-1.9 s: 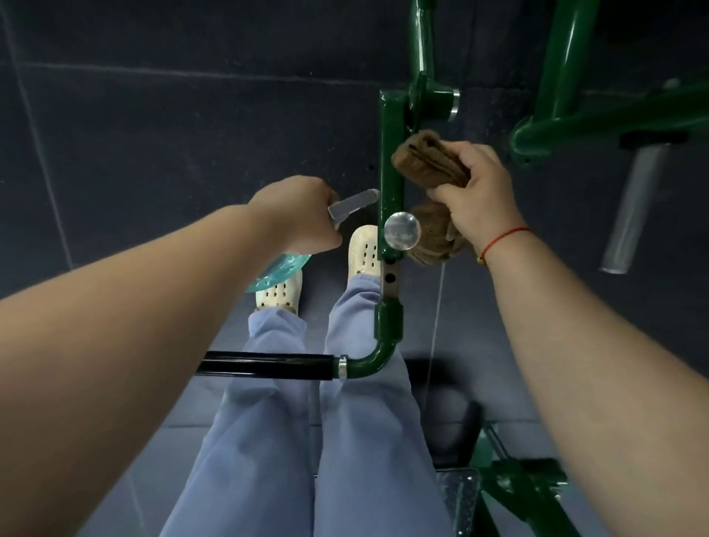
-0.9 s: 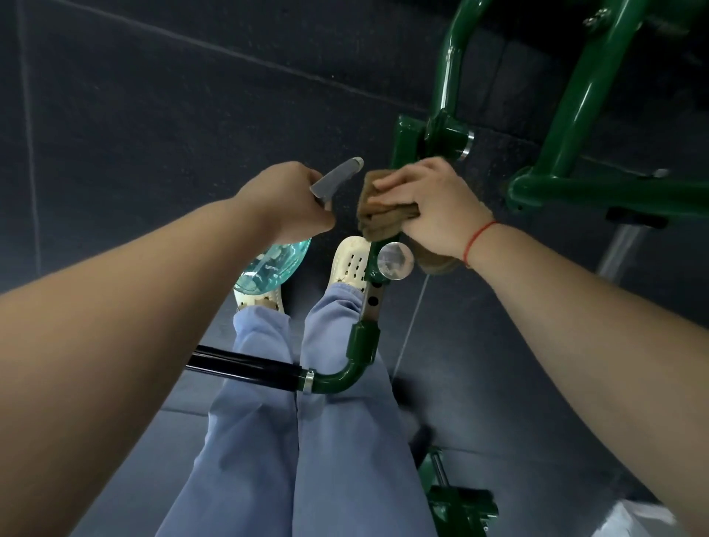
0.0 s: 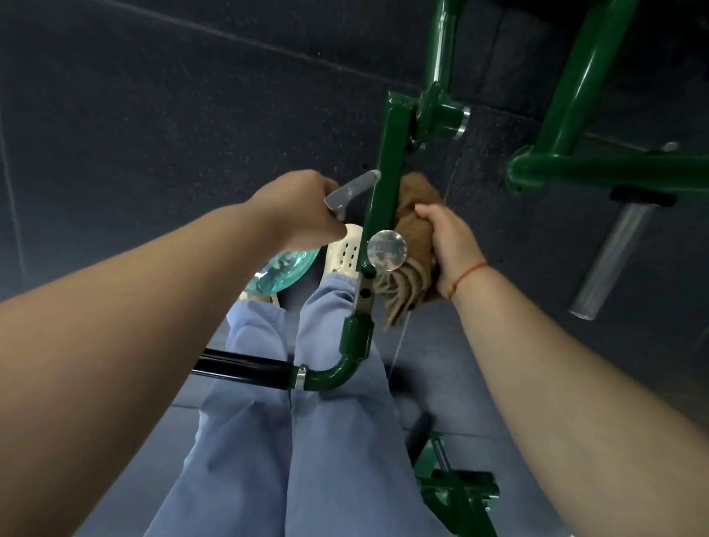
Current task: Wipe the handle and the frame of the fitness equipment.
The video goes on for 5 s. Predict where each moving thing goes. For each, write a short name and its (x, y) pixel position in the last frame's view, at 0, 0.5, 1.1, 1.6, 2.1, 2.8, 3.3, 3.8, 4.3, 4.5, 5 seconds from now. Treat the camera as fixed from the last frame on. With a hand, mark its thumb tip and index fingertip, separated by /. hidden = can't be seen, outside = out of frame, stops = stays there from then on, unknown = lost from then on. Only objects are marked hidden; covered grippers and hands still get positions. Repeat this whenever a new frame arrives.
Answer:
teal spray bottle: (292, 249) (289, 243) (273, 243) (238, 247) (217, 243) (210, 245) (278, 200) (346, 166) (350, 176) (352, 171) (347, 152)
brown cleaning cloth: (412, 249) (420, 255) (432, 266) (404, 221) (363, 174) (396, 156) (435, 178) (540, 144) (458, 135) (458, 127) (468, 130)
left hand: (336, 225)/(343, 220) (332, 221)/(339, 212) (314, 226)/(323, 218) (280, 228)/(289, 218) (256, 215)/(264, 208) (248, 220)/(260, 209) (324, 169)/(333, 159) (380, 129)/(387, 129) (386, 134)/(387, 128) (394, 127)/(390, 124) (394, 109)/(389, 109)
right hand: (410, 208)/(404, 210) (409, 213)/(395, 222) (396, 208)/(401, 233) (355, 220)/(346, 201) (307, 155)/(301, 126) (342, 196)/(331, 188) (395, 149)/(366, 126) (544, 96)/(548, 64) (456, 105)/(468, 55) (461, 80)/(465, 34) (447, 141)/(458, 98)

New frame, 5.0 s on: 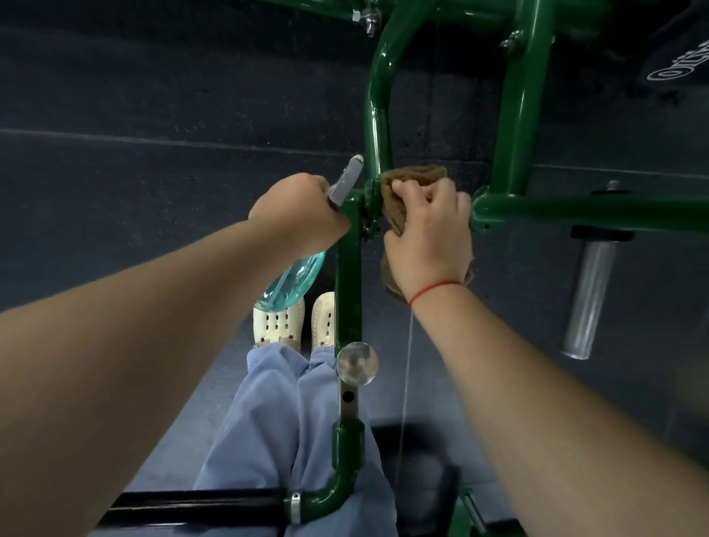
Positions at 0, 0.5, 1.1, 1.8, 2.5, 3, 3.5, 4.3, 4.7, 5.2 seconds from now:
teal spray bottle: (301, 260) (304, 259) (307, 251) (311, 248) (309, 248) (276, 266) (242, 291) (24, 532) hidden hidden
brown cleaning cloth: (415, 216) (423, 209) (360, 124) (410, 136) (384, 139) (374, 142) (365, 144) (365, 315) hidden hidden
left hand: (339, 213)/(335, 212) (340, 211)/(335, 207) (353, 202)/(336, 198) (354, 201)/(334, 200) (359, 202)/(337, 197) (324, 209)/(300, 214) (277, 233)/(267, 228) (92, 382)/(79, 382) unknown
right hand: (398, 229)/(400, 189) (436, 178)/(445, 153) (355, 101)/(346, 70) (412, 97)/(403, 108) (364, 136)/(368, 115) unknown

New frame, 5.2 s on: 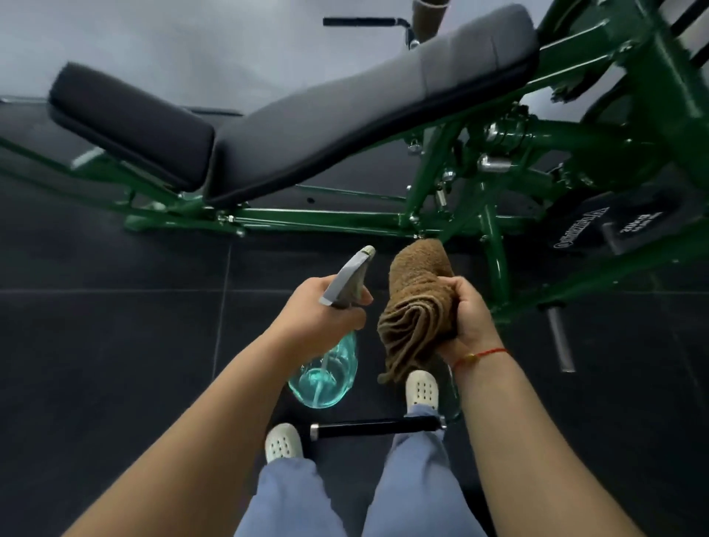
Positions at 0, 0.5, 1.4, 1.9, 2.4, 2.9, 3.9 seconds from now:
teal spray bottle: (327, 357) (266, 306) (290, 125) (307, 105) (449, 114) (512, 110) (507, 46)
brown cleaning cloth: (417, 304) (390, 235) (398, 188) (418, 171) (552, 151) (584, 156) (599, 135)
left hand: (359, 319)/(370, 302) (319, 274)/(329, 261) (342, 117)/(347, 111) (367, 102)/(357, 92) (493, 107)/(492, 103) (547, 101)/(544, 97) (542, 37)/(540, 50)
right hand: (434, 280)/(415, 282) (420, 228)/(421, 216) (445, 162)/(420, 172) (462, 130)/(442, 171) (594, 120)/(567, 150) (622, 122)/(598, 161) (579, 114)/(590, 109)

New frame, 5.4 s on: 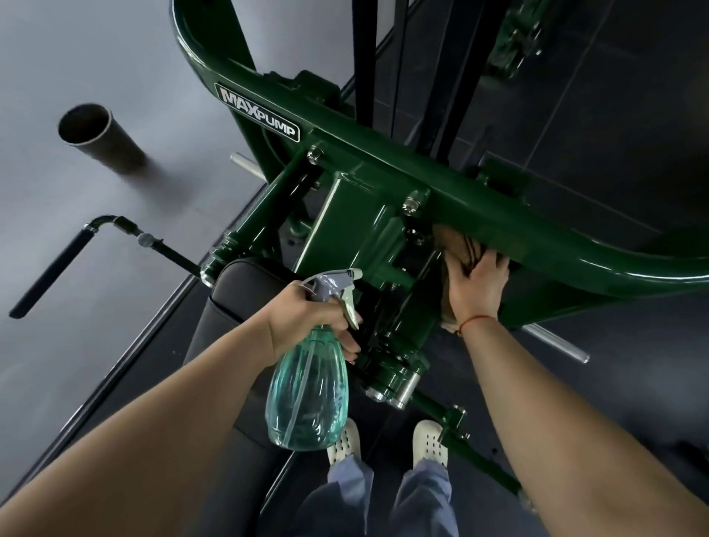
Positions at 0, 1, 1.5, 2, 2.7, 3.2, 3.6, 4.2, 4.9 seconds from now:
teal spray bottle: (310, 374) (305, 378) (307, 374) (311, 371) (390, 492) (437, 493) (426, 456) (380, 468) (373, 437)
brown cleaning cloth: (456, 266) (450, 314) (447, 336) (423, 386) (475, 420) (462, 386) (456, 371) (408, 387) (411, 358)
left hand: (340, 323)/(354, 333) (335, 323)/(348, 323) (344, 325)/(356, 325) (341, 325)/(354, 328) (420, 438)/(396, 443) (442, 449)/(432, 453) (425, 414)/(426, 423) (392, 427)/(387, 438) (377, 405)/(376, 417)

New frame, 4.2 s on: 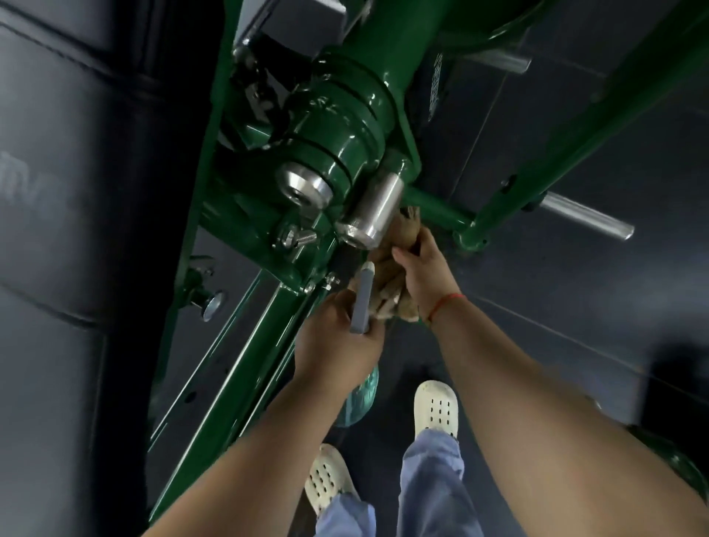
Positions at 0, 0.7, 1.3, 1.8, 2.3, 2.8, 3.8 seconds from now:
teal spray bottle: (354, 376) (345, 340) (359, 320) (349, 317) (338, 324) (338, 334) (318, 334)
brown cleaning cloth: (393, 266) (394, 216) (403, 187) (398, 209) (379, 229) (377, 221) (382, 257)
left hand: (371, 315)/(363, 328) (349, 297)/(346, 308) (359, 289)/(360, 287) (351, 279)/(351, 280) (337, 295)/(338, 293) (342, 305)/(343, 303) (322, 303)/(322, 302)
right hand: (392, 251)/(397, 227) (393, 185)/(428, 139) (411, 155)/(408, 120) (405, 196)/(412, 160) (392, 248)/(370, 233) (364, 238)/(342, 224) (355, 275)/(340, 258)

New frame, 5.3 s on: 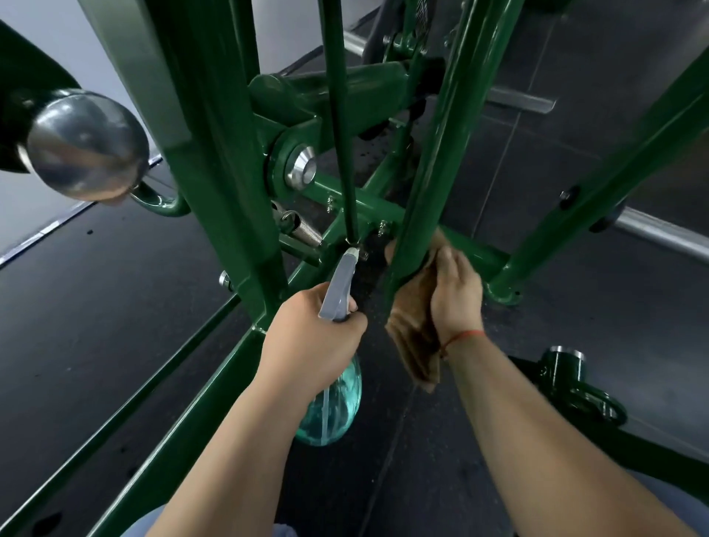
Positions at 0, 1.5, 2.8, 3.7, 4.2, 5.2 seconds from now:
teal spray bottle: (329, 379) (347, 387) (326, 402) (301, 396) (254, 424) outside
brown cleaning cloth: (417, 310) (465, 340) (450, 343) (438, 163) (323, 177) (257, 160)
left hand: (350, 316)/(349, 318) (375, 326)/(367, 328) (356, 334)/(351, 336) (292, 309)/(293, 329) (235, 303)/(216, 341) (136, 457)/(131, 455)
right hand: (446, 244)/(431, 249) (431, 356)/(445, 318) (408, 348)/(432, 307) (403, 192)/(510, 127) (324, 210)/(362, 51) (226, 216)/(170, 171)

